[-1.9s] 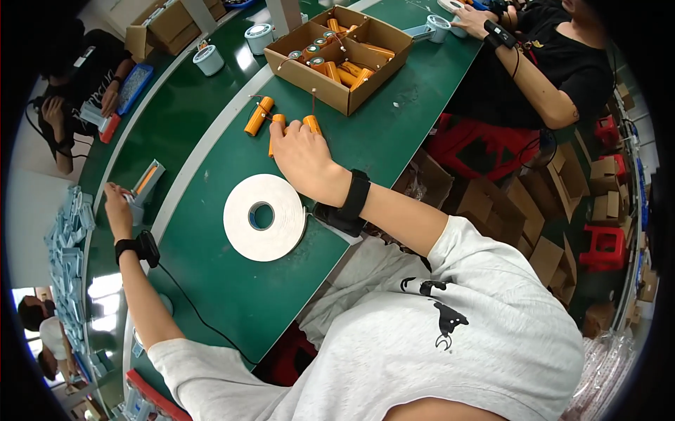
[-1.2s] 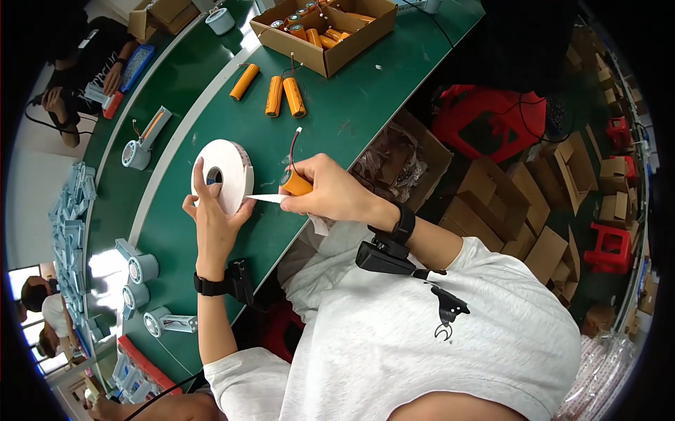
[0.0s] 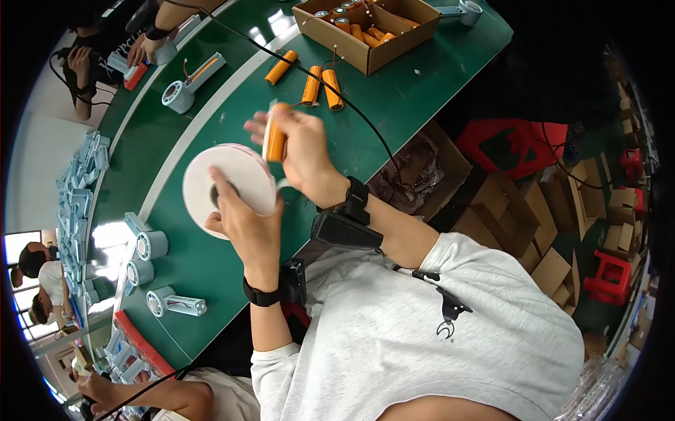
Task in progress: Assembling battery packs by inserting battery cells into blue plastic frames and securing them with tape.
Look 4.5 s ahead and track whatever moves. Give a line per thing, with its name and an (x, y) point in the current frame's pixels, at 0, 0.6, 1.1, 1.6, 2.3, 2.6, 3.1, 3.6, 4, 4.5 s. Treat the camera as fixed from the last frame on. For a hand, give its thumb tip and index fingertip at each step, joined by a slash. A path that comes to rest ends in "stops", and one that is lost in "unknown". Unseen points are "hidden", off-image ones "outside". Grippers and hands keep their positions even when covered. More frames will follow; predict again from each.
white foam tape roll: (229, 189) (267, 170) (267, 170) (267, 170) (267, 170) (267, 170) (267, 170) (267, 170) (261, 175) (146, 239)
orange battery cell with wires: (277, 133) (243, 222) (232, 257) (224, 248) (234, 256) (238, 259) (105, 190) hidden hidden hidden
orange battery cell with wires: (332, 89) (332, 89) (332, 89) (332, 89) (332, 89) (332, 89) (332, 89) (339, 84) (365, 166) (312, 199)
light blue plastic fan frame: (174, 303) (177, 304) (207, 274) (210, 271) (200, 278) (209, 281) (91, 194) (125, 148) stops
left hand: (283, 198)/(220, 169) (166, 294)/(148, 285) (219, 271)/(210, 262) (218, 268)/(216, 264) (216, 267)/(207, 258) (225, 276)/(198, 252) (93, 227)/(73, 208) (130, 172)/(120, 155) (285, 217)/(257, 176) (191, 226)/(143, 237)
right hand: (291, 89)/(279, 90) (228, 216)/(220, 224) (238, 269)/(232, 252) (230, 255)/(209, 242) (237, 259)/(230, 251) (237, 263)/(228, 252) (235, 155)/(226, 131) (343, 89)/(353, 74) (338, 193)/(341, 168) (306, 219)/(305, 203)

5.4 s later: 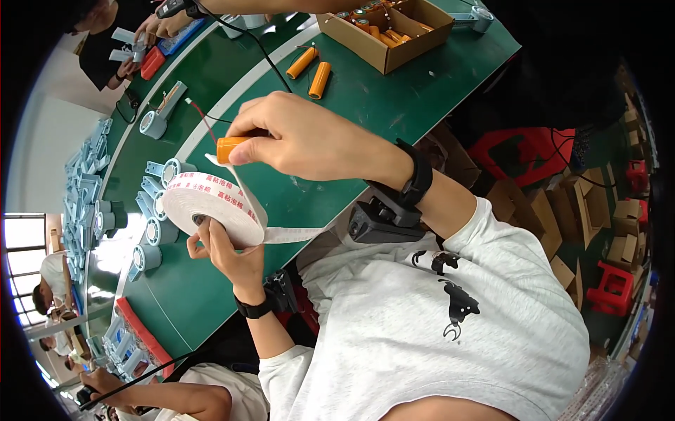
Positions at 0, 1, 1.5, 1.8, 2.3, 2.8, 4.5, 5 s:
white foam tape roll: (214, 212) (235, 204) (272, 197) (241, 198) (248, 192) stops
orange battery cell with wires: (236, 149) (259, 149) (273, 83) (167, 125) (341, 99) (379, 121) (328, 144) (283, 77)
light blue plastic fan frame: (172, 173) (172, 173) (172, 173) (172, 173) (198, 134) (323, 132) (314, 131) (276, 65)
left hand: (254, 216)/(217, 213) (276, 216)/(242, 208) (284, 222)/(252, 200) (257, 217)/(234, 197) (201, 164)/(181, 145) (292, 158)/(314, 145) (299, 164)/(310, 126) (240, 116)/(242, 76)
right hand: (241, 161)/(241, 154) (259, 155)/(259, 147) (276, 68)/(271, 66) (164, 139)/(167, 139) (335, 92)/(313, 88) (378, 135)/(366, 112) (325, 161)/(320, 156) (289, 100)/(288, 85)

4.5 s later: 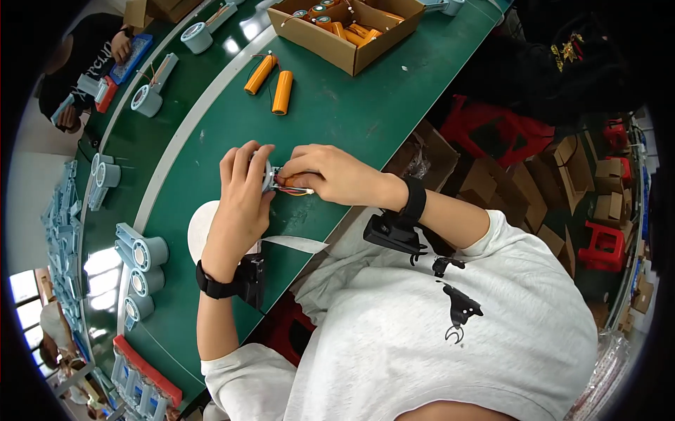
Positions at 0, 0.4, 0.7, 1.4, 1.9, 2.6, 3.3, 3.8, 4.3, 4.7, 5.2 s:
white foam tape roll: (219, 234) (219, 234) (219, 234) (219, 234) (219, 234) (226, 284) (249, 327) (205, 282) (211, 274) (205, 312) (220, 323)
orange battery cell with wires: (293, 182) (225, 134) (134, 111) (171, 70) (171, 70) (171, 70) hidden hidden hidden hidden hidden
orange battery cell with wires: (282, 93) (282, 93) (282, 93) (282, 93) (269, 110) (275, 276) (230, 216) (241, 257) (237, 224) (243, 165) (314, 210)
light blue plastic fan frame: (274, 180) (207, 136) (126, 123) (162, 87) stops
light blue plastic fan frame: (103, 182) (103, 182) (103, 182) (114, 144) (183, 156) (219, 200) (219, 200) (219, 200) (219, 200) (219, 200) (253, 165)
light blue plastic fan frame: (97, 168) (97, 168) (97, 168) (101, 146) (157, 169) (192, 176) stops
left hand: (267, 198)/(271, 158) (193, 160)/(184, 118) (137, 157)/(121, 136) (112, 184)/(93, 179) (189, 181)/(161, 202) (262, 291)/(227, 282) (280, 344)/(248, 327) (265, 282)/(211, 279) (262, 268)/(219, 271) (237, 314)/(211, 310) (270, 156)/(245, 132)
right hand: (294, 191)/(288, 184) (242, 134)/(239, 113) (235, 126)/(233, 108) (328, 79)/(328, 85) (258, 98)/(282, 84) (274, 289)/(279, 271) (245, 229)/(225, 218) (247, 267)/(230, 235) (220, 211)/(222, 209) (245, 148)/(238, 146) (315, 214)/(308, 197)

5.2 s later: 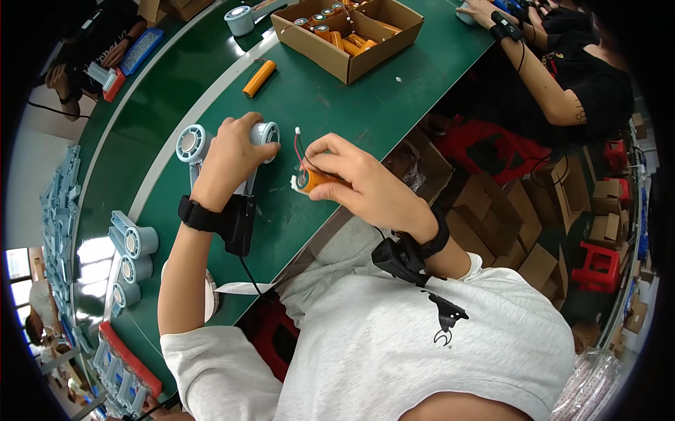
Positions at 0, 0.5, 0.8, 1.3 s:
orange battery cell with wires: (314, 182) (332, 183) (331, 173) (330, 142)
light blue plastic fan frame: (259, 145) (268, 176) (281, 169) (283, 163)
left hand: (275, 142)/(254, 119) (241, 183)/(246, 164) (259, 182)/(269, 165) (277, 174)/(274, 160)
right hand: (314, 191)/(309, 177) (335, 196)/(323, 177) (329, 178)/(316, 149) (325, 151)/(312, 122)

